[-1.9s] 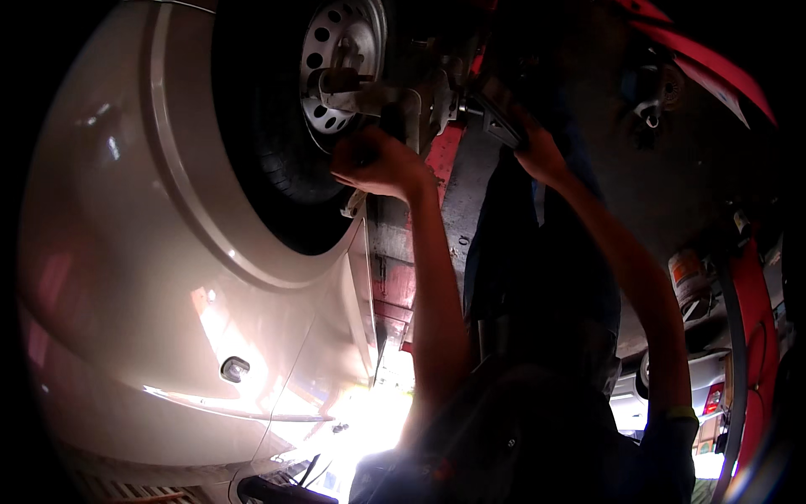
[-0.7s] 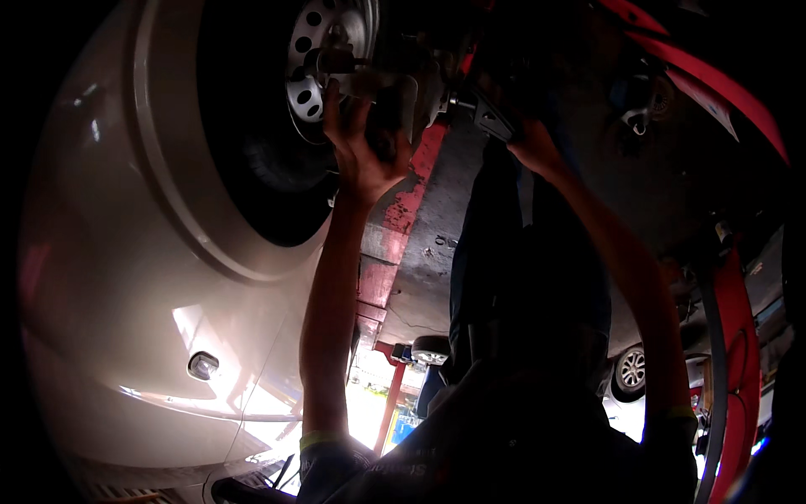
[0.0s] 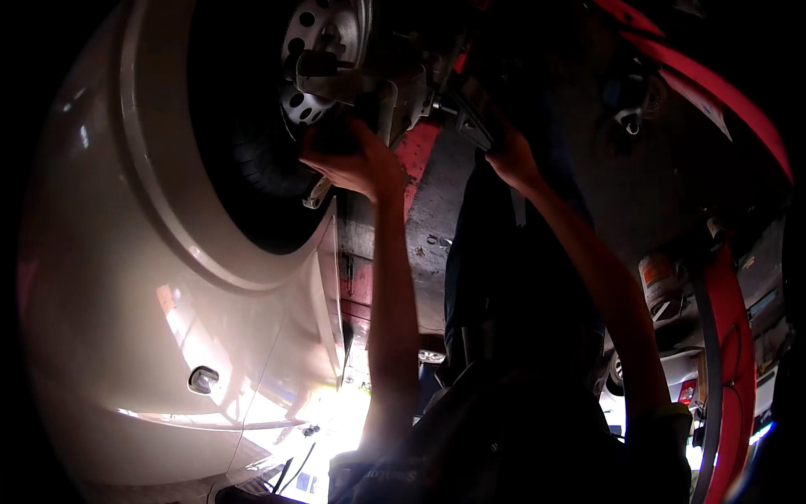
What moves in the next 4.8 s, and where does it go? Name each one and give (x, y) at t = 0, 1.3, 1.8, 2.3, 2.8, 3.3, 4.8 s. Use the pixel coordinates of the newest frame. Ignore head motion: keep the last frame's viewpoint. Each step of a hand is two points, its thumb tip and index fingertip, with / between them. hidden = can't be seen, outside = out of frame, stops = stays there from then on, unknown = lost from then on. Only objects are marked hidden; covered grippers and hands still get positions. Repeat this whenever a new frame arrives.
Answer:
left hand: (353, 115)/(316, 125) (374, 130)/(318, 89) (343, 117)/(321, 130) (374, 128)/(316, 120) (354, 107)/(327, 135) (386, 138)/(352, 109) (347, 115)/(333, 116)

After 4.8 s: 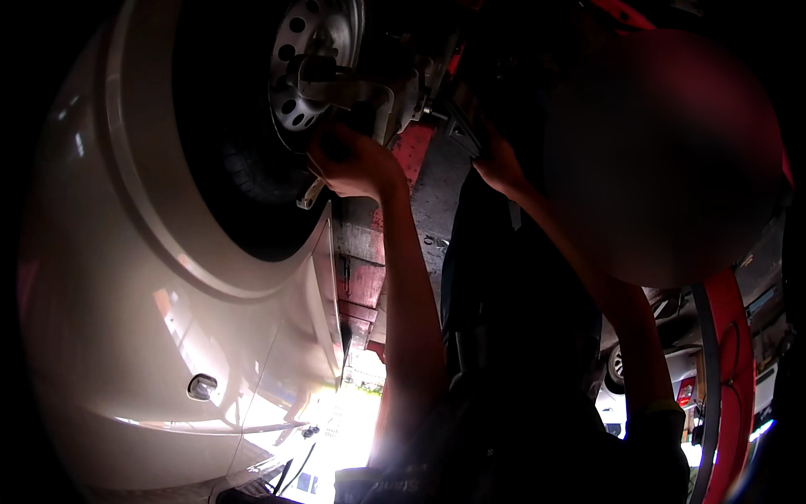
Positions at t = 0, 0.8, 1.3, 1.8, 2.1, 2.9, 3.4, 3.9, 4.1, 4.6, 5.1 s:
left hand: (337, 125)/(323, 126) (333, 125)/(314, 147) (364, 133)/(328, 114) (339, 123)/(320, 137) (362, 135)/(344, 137) (339, 126)/(318, 141) (359, 122)/(322, 130) (343, 124)/(329, 128) (368, 136)/(357, 114) (345, 114)/(330, 129) (371, 139)/(350, 106)

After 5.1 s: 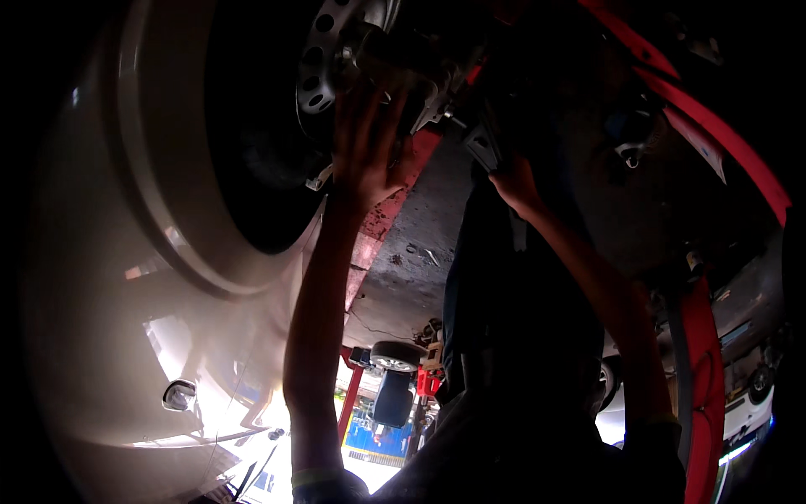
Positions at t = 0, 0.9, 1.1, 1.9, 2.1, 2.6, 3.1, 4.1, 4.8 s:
metal wheel alignment clamp with target plate: (426, 91) (421, 91) (423, 96) (417, 109) (421, 109) (428, 88) (473, 90) (531, 140) (549, 151)
left hand: (404, 131)/(391, 91) (356, 160)/(368, 143) (363, 149)/(379, 133) (366, 157)/(383, 139) (369, 154)/(387, 139) (369, 132)/(392, 121) (422, 169)/(443, 163) (473, 258)/(487, 256) (473, 259)/(483, 257)
right hand: (499, 173)/(501, 131) (505, 173)/(503, 119) (485, 159)/(485, 102) (414, 86)/(416, 58) (419, 89)/(418, 59) (448, 52)/(443, 42) (514, 105)/(509, 79) (606, 280)/(611, 231) (612, 302)/(622, 252)

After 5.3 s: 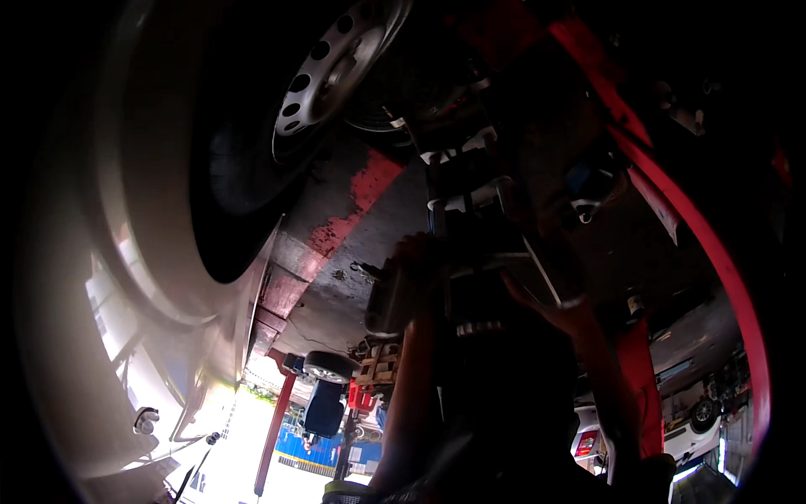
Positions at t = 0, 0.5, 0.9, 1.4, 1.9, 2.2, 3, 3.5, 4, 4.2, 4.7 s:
metal wheel alignment clamp with target plate: (469, 208) (418, 158) (418, 141) (400, 130) (383, 121) (382, 122) (380, 120) (381, 131) (380, 128) (381, 119) (380, 118)
left hand: (408, 267)/(415, 264) (353, 195)/(372, 185) (344, 181)/(366, 167) (326, 172)/(349, 149) (302, 164)/(326, 129) (298, 160)/(324, 130) (297, 150)/(327, 121) (307, 159)/(335, 131) (300, 146)/(335, 116) (310, 135)/(341, 112) (309, 140)/(338, 115)
right hand: (508, 287)/(528, 239) (432, 168)/(436, 128) (432, 137)/(436, 109) (413, 105)/(417, 77) (396, 93)/(407, 79) (394, 94)/(398, 86) (380, 93)/(386, 77) (383, 95)/(387, 80) (381, 93)/(388, 82) (384, 83)/(391, 75) (381, 86)/(389, 71)

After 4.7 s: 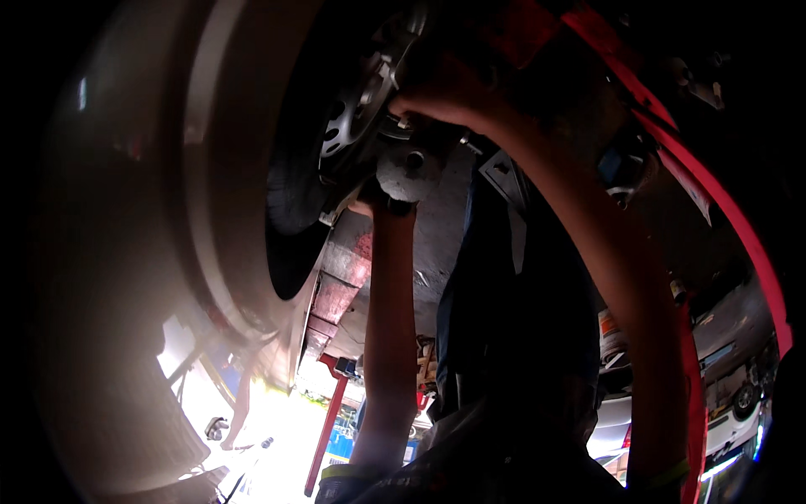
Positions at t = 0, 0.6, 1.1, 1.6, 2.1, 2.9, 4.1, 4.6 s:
metal wheel alignment clamp with target plate: (411, 136) (441, 108) (420, 149) (430, 168) (430, 171) (409, 165) (442, 166) (453, 164)
left hand: (346, 163)/(369, 136) (350, 183)/(372, 166) (350, 180)/(370, 167) (373, 203)/(391, 192) (378, 204)/(396, 190) (421, 193)/(371, 196) (462, 231)/(468, 186) (462, 201)/(434, 205)
right hand: (407, 108)/(411, 92) (387, 117)/(399, 92) (388, 124)/(399, 87) (428, 150)/(426, 111) (425, 154)/(428, 120) (377, 153)/(379, 137) (455, 167)/(449, 166) (469, 163)/(464, 162)

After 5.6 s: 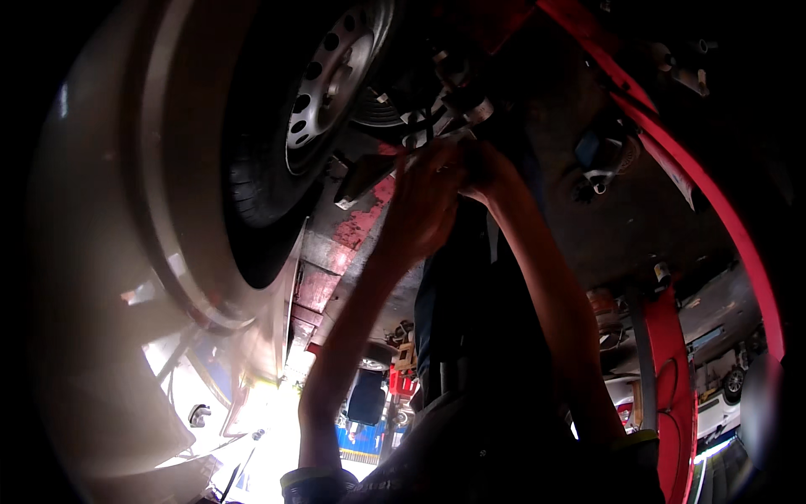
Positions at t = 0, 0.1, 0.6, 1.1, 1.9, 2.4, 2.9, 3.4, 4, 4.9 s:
metal wheel alignment clamp with target plate: (438, 132) (431, 138) (424, 128) (421, 130) (419, 133) (405, 131) (416, 129) (422, 122) stops
left hand: (452, 202)/(461, 162) (454, 202)/(410, 170) (441, 160)/(399, 159) (446, 185)/(399, 175) (403, 151)/(415, 161) (438, 179)/(402, 174) (415, 189)/(417, 190) (399, 152)/(422, 165) (422, 182)/(410, 158) (407, 146)/(431, 162)
right hand: (459, 135)/(446, 133) (455, 135)/(446, 133) (450, 131)/(440, 133) (444, 139)/(444, 136) (434, 116)/(421, 115) (420, 124)/(412, 120) (428, 128)/(421, 124) (433, 119)/(422, 117) (429, 114)/(421, 116) (430, 123)/(424, 114)

